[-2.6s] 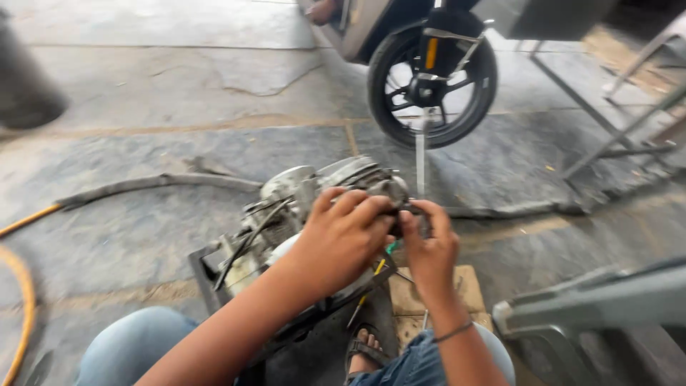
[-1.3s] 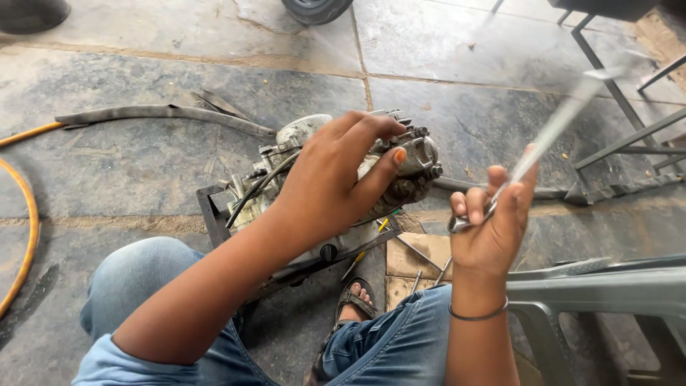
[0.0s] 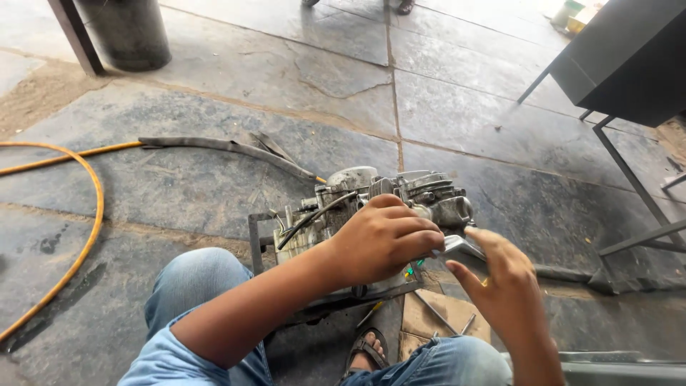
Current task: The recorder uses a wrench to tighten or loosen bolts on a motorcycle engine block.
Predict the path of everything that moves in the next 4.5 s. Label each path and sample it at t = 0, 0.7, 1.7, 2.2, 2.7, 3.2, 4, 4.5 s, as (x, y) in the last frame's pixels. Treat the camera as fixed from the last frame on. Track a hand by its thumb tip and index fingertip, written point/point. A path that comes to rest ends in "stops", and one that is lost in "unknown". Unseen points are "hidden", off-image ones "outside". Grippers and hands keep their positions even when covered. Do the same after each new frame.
silver offset ring wrench: (482, 261) (505, 295) (477, 278) (475, 260) (472, 260) (481, 270) (467, 270) (465, 278)
left hand: (427, 250)/(438, 240) (410, 209)/(418, 201) (430, 247)/(431, 209) (435, 237)/(434, 200) (433, 240)/(430, 200) (428, 242)/(431, 204) stops
right hand: (457, 260)/(482, 229) (517, 368)/(515, 307) (485, 319)/(488, 283) (484, 286)/(493, 286) (471, 288)/(496, 306) (489, 294)/(501, 308) (472, 315)/(486, 279) (461, 318)/(479, 289)

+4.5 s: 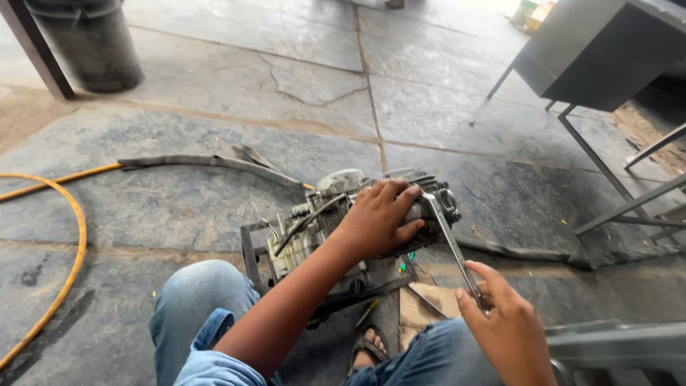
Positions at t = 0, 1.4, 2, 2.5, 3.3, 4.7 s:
silver offset ring wrench: (458, 254) (462, 247) (462, 247) (463, 245) (463, 259) (460, 231)
left hand: (418, 223)/(416, 186) (416, 220)/(415, 183) (415, 223)/(417, 186) (415, 223)/(417, 186) (418, 221)/(417, 184) (434, 222)/(433, 178)
right hand: (458, 292)/(472, 263) (516, 283)/(506, 282) (523, 282)/(509, 280) (528, 282)/(512, 279) (546, 313)/(490, 260) (471, 266)/(463, 222)

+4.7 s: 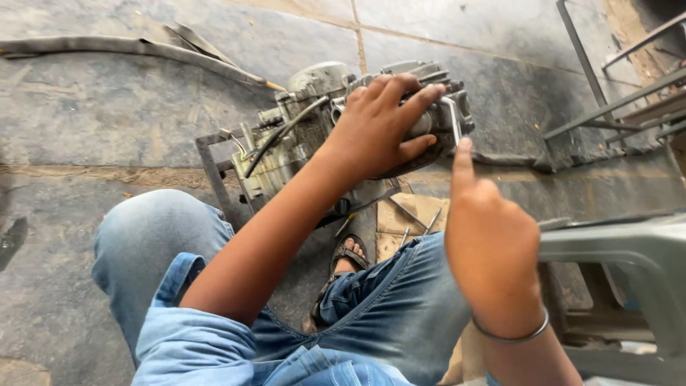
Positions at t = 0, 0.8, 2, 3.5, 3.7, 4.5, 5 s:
silver offset ring wrench: (461, 155) (456, 194) (462, 192) (475, 127) (485, 144) (483, 168) (502, 130)
left hand: (427, 142)/(436, 85) (429, 143)/(430, 91) (414, 152)/(421, 88) (409, 161)/(417, 101) (413, 162)/(423, 97) (412, 162)/(427, 90) (420, 156)/(427, 92)
right hand: (466, 196)/(466, 144) (458, 236)/(465, 202) (473, 226)/(490, 253) (484, 135)/(480, 116) (459, 134)/(459, 105) (452, 145)/(457, 115) (480, 126)/(461, 103)

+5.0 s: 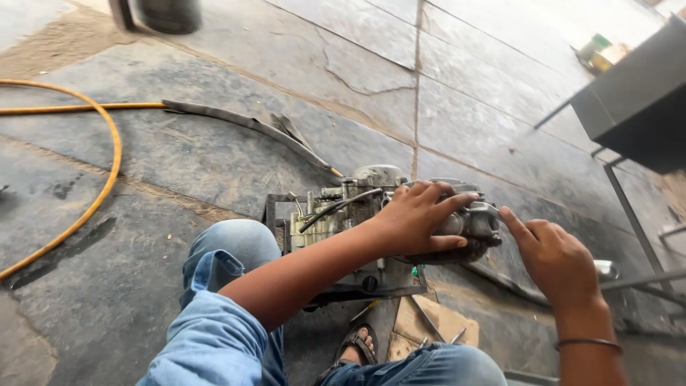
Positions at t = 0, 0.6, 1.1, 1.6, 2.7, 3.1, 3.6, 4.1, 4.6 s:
silver offset ring wrench: (541, 238) (556, 247) (556, 227) (534, 237) (533, 248) (531, 247) (529, 251) (525, 253) (526, 259)
left hand: (461, 244)/(473, 193) (468, 213)/(467, 210) (468, 210)/(469, 199) (463, 199)/(458, 196) (465, 203)/(460, 193) (462, 200)/(458, 197) (456, 201)/(448, 191) (505, 217)/(500, 183) (497, 209)/(480, 198)
right hand: (520, 231)/(503, 208) (554, 229)/(550, 222) (559, 226)/(554, 219) (526, 226)/(532, 203) (516, 231)/(523, 211) (520, 231)/(528, 214) (520, 237)/(526, 218) (507, 233)/(510, 217) (512, 220)/(515, 232)

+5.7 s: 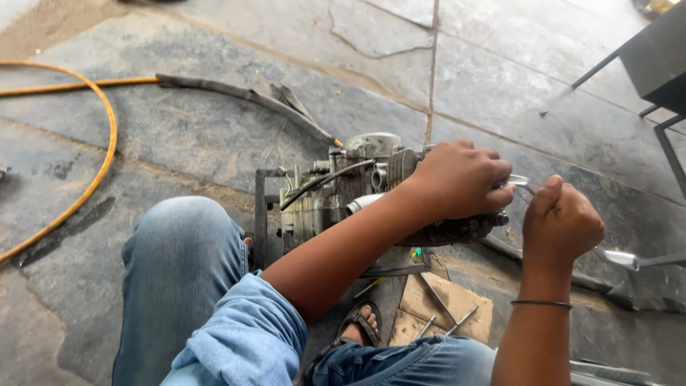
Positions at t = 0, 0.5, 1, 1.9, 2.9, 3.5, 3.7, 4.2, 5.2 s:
silver offset ring wrench: (565, 219) (568, 200) (559, 217) (544, 186) (551, 176) (554, 171) (555, 170) (480, 156) (548, 249)
left hand: (509, 193)/(490, 184) (509, 200)/(496, 184) (511, 201)/(504, 180) (504, 197)/(502, 172) (502, 204)/(531, 154) (502, 209)/(529, 163) (499, 209)/(524, 165) (499, 215)/(513, 167) (485, 203)/(504, 156)
right hand: (559, 182)/(545, 213) (557, 171)/(552, 197) (552, 180)/(542, 209) (560, 172)/(539, 187) (564, 169)/(545, 174) (569, 171)/(551, 168) (567, 171)/(550, 169) (555, 149)/(528, 155) (524, 204)/(535, 234)

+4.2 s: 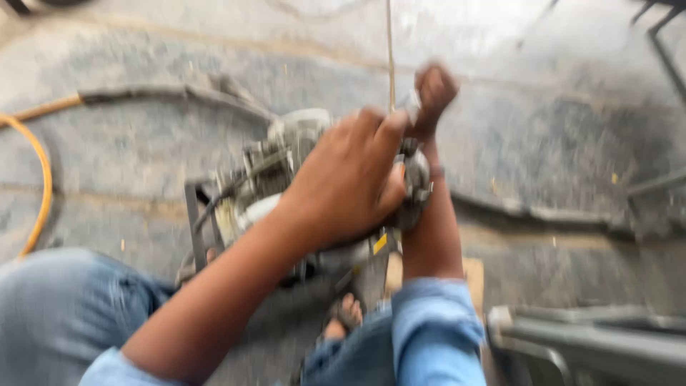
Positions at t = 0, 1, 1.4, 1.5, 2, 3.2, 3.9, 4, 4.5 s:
silver offset ring wrench: (420, 105) (473, 212) (458, 201) (455, 191) (458, 207) (516, 170) (520, 198) (501, 212) (489, 223)
left hand: (398, 187)/(402, 124) (382, 175)/(385, 114) (397, 177)/(392, 156) (404, 174)/(395, 155) (438, 149)/(409, 142) (430, 149)/(418, 150) (435, 147)/(422, 149) (434, 145)/(418, 152) (434, 147)/(422, 143)
right hand: (499, 76)/(478, 90) (435, 164)/(463, 194) (428, 169)/(453, 193) (428, 167)/(452, 186) (434, 200)/(464, 215) (526, 165)/(516, 184) (516, 174)/(514, 203) (500, 181)/(503, 213) (478, 201)/(491, 233)

